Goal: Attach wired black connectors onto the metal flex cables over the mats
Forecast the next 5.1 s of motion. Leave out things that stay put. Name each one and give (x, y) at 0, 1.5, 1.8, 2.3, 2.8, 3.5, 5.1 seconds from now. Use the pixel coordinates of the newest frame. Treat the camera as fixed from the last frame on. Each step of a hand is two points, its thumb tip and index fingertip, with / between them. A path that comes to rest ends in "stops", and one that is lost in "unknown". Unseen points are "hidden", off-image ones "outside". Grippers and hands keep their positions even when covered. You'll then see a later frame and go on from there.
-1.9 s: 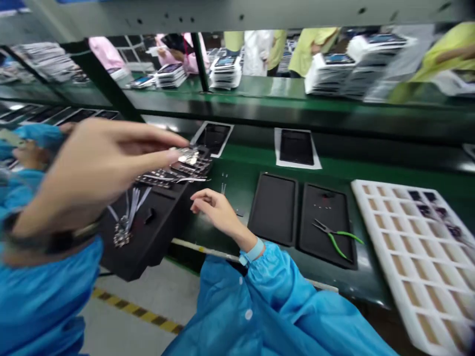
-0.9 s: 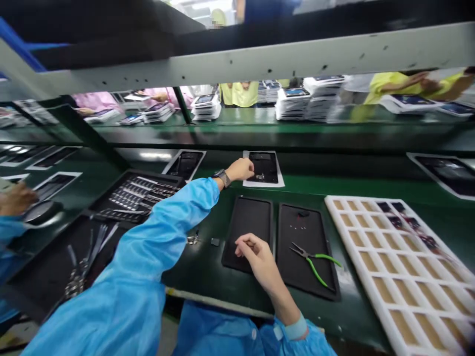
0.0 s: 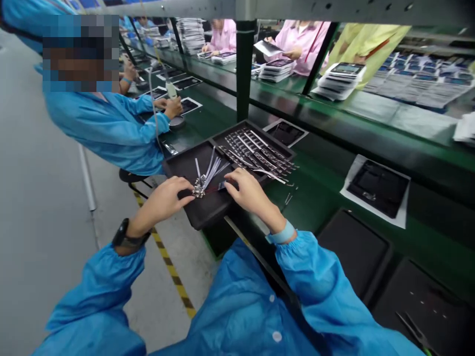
metal flex cable: hidden hidden hidden hidden (206, 181) (212, 176) (443, 230)
metal flex cable: hidden (204, 193) (206, 198) (208, 204) stops
left hand: (195, 197)/(195, 193) (203, 194)/(199, 194) (206, 199)/(202, 201) (204, 204)/(203, 208) (205, 189)/(204, 182) (201, 184)/(198, 189) outside
right hand: (226, 186)/(224, 183) (223, 187)/(219, 186) (221, 183)/(218, 184) (215, 175)/(211, 177) (216, 171)/(215, 174) (219, 155)/(223, 158) outside/(395, 348)

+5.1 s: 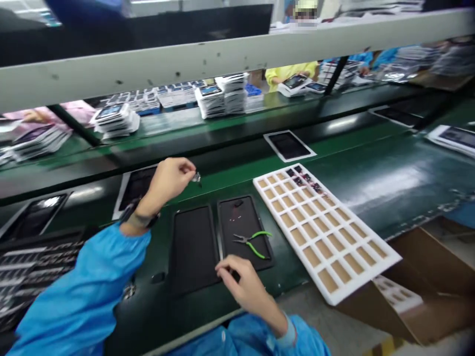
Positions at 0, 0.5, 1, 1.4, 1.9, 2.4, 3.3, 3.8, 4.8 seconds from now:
metal flex cable: (197, 178) (246, 164) (279, 155) stops
metal flex cable: outside outside outside outside outside outside outside outside (164, 268)
wired black connector: outside outside outside outside outside outside outside outside (211, 253)
right hand: (222, 270)/(216, 272) (247, 277)/(240, 272) (254, 275)/(247, 269) (236, 276)/(230, 273) unknown

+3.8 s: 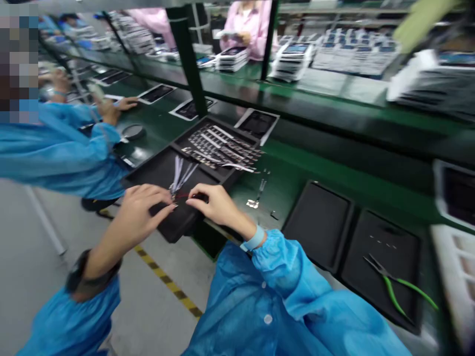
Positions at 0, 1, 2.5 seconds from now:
metal flex cable: (218, 214) (305, 227) (299, 224)
wired black connector: (197, 198) (337, 253) (326, 246)
left hand: (174, 205)/(173, 208) (298, 229)/(303, 223) (176, 197)/(175, 195)
right hand: (186, 202)/(188, 202) (329, 249)/(325, 246) (196, 193)/(196, 189)

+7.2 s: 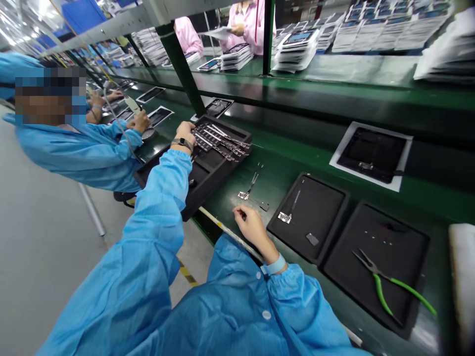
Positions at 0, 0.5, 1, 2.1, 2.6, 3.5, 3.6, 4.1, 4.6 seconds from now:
metal flex cable: (244, 195) (244, 195) (244, 194) (188, 146) (198, 148) (197, 153) stops
wired black connector: (264, 206) (264, 206) (254, 206) (210, 158) stops
wired black connector: (312, 238) (312, 238) (312, 238) (312, 238) (312, 238) (312, 238) (312, 238) (312, 238) (323, 242)
right hand: (238, 214)/(232, 214) (237, 216)/(232, 215) (252, 206)/(249, 200) (209, 162)/(210, 158) (210, 159)/(212, 157) (223, 182)/(220, 183) (247, 183)/(244, 183) (331, 234)/(329, 232) (315, 239)/(315, 238)

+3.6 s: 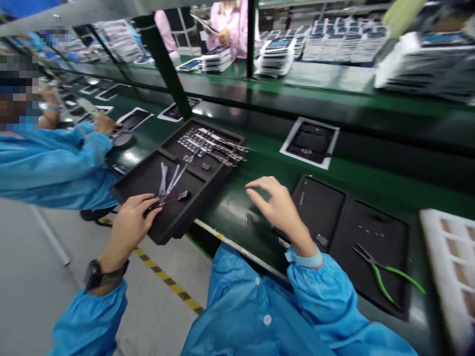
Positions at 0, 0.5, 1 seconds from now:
left hand: (160, 207)/(162, 203) (160, 205)/(157, 206) (222, 230)/(230, 221)
right hand: (251, 191)/(247, 191) (334, 234)/(331, 231) (319, 240)/(317, 238)

